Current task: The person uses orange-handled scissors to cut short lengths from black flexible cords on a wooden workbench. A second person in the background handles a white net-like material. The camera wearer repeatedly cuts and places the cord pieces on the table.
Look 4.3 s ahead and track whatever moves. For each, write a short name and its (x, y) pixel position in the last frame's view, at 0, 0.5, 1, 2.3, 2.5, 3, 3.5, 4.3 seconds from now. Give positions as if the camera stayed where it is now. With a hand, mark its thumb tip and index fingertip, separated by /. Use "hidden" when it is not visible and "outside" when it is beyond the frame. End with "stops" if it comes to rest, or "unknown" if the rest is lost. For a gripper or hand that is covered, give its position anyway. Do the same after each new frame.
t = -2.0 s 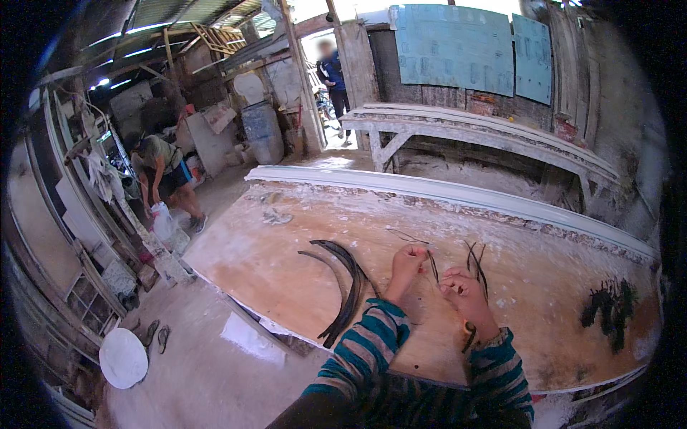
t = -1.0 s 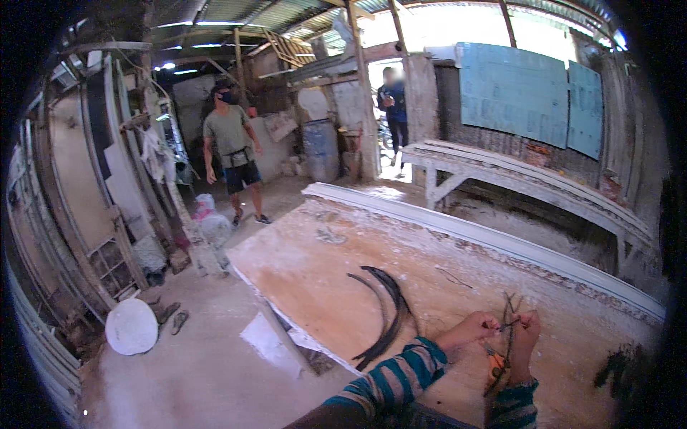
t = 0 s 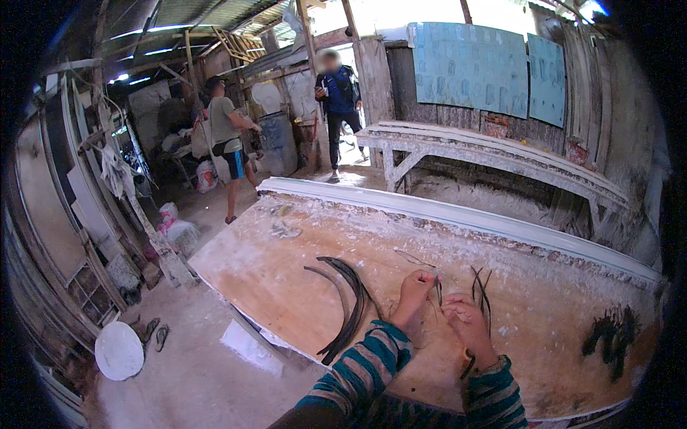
thin black cord loop: (439, 293) (452, 294) (483, 309) (443, 302) (445, 302) (461, 301) (477, 306) (472, 299)
left hand: (435, 276)/(435, 279) (449, 289)/(450, 289) (475, 326)/(475, 325) (445, 286)/(446, 289) (448, 290)/(447, 291) (457, 301)/(457, 302) (473, 318)/(473, 321) (461, 303)/(461, 306)
right hand: (444, 315)/(444, 313) (453, 312)/(457, 308) (496, 289)/(497, 288) (439, 324)/(443, 320) (440, 322)/(443, 320) (471, 297)/(474, 297) (480, 293)/(481, 292) (485, 291)/(486, 290)

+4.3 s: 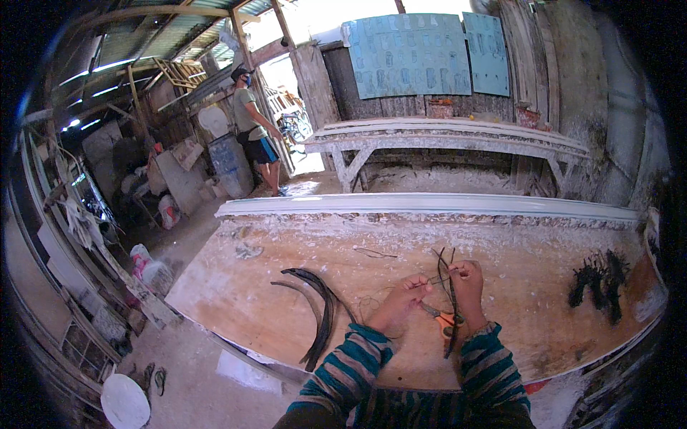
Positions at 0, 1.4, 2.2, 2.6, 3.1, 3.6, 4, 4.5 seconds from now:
thin black cord loop: (439, 280) (407, 300) (432, 288) (445, 289) (450, 290) (446, 285) (443, 280) (433, 272)
left hand: (428, 287)/(429, 289) (406, 279)/(406, 279) (424, 285)/(425, 287) (443, 306)/(443, 307) (449, 308)/(448, 311) (442, 300)/(440, 303) (437, 291)/(438, 293) (416, 272)/(418, 273)
right hand: (451, 269)/(452, 269) (409, 313)/(409, 308) (443, 275)/(447, 274) (448, 274)/(448, 268) (451, 271)/(452, 269) (456, 271)/(455, 269) (459, 269)/(458, 269) (451, 272)/(452, 270)

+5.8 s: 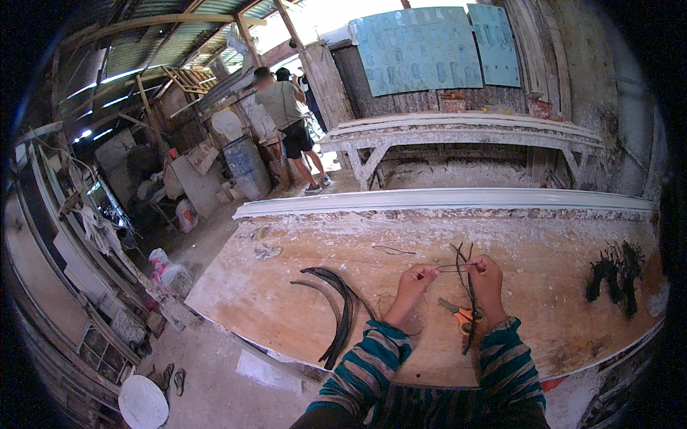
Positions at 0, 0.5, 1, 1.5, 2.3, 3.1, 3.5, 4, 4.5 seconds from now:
thin black cord loop: (452, 268) (452, 268) (452, 268) (453, 269) (441, 266) (435, 266) (495, 265) (501, 267) (501, 267)
black cord strip: hidden hidden hidden hidden hidden hidden (478, 287) (453, 266) (443, 270)
left hand: (437, 271)/(437, 272) (438, 273)/(439, 273) (440, 275)/(439, 276) (442, 276)/(440, 277) (423, 264)/(425, 264) (411, 258)/(412, 259) (414, 260)/(416, 258) (425, 270)/(423, 256) (431, 275)/(433, 269)
right hand: (470, 266)/(471, 264) (471, 266)/(470, 265) (470, 266)/(470, 266) (469, 268)/(469, 266) (460, 271)/(463, 270) (457, 278)/(456, 277) (506, 275)/(508, 273) (478, 278)/(482, 276) (464, 274)/(466, 268)

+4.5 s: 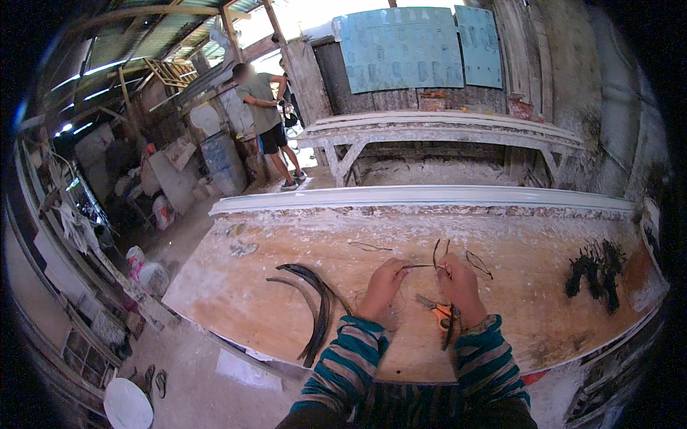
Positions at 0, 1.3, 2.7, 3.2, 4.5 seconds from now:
black cord strip: (421, 266) (413, 247) (413, 241) (416, 247) (401, 247)
left hand: (408, 272)/(411, 265) (358, 245)/(363, 253) (416, 271)/(417, 271) (416, 274)/(418, 269) (411, 271)/(410, 270)
right hand: (441, 270)/(444, 265) (474, 244)/(466, 254) (428, 274)/(426, 273) (425, 276)/(425, 274) (422, 279)/(419, 274)

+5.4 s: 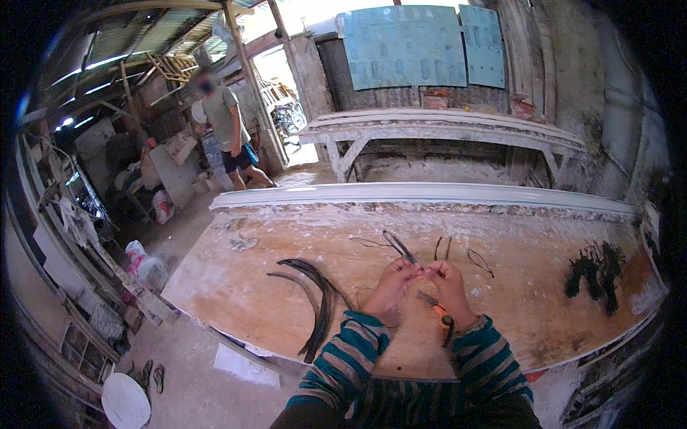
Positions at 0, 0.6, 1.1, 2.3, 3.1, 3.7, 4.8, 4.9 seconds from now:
black cord strip: (398, 246) (410, 242) (415, 244) (413, 242) (437, 248) (447, 250) (427, 270) (427, 272)
left hand: (414, 265)/(415, 265) (423, 271)/(420, 270) (424, 275)/(421, 273) (419, 273)/(415, 273) (423, 269)/(424, 265) (421, 267)/(423, 263) (423, 276)/(420, 274) (424, 276)/(421, 275)

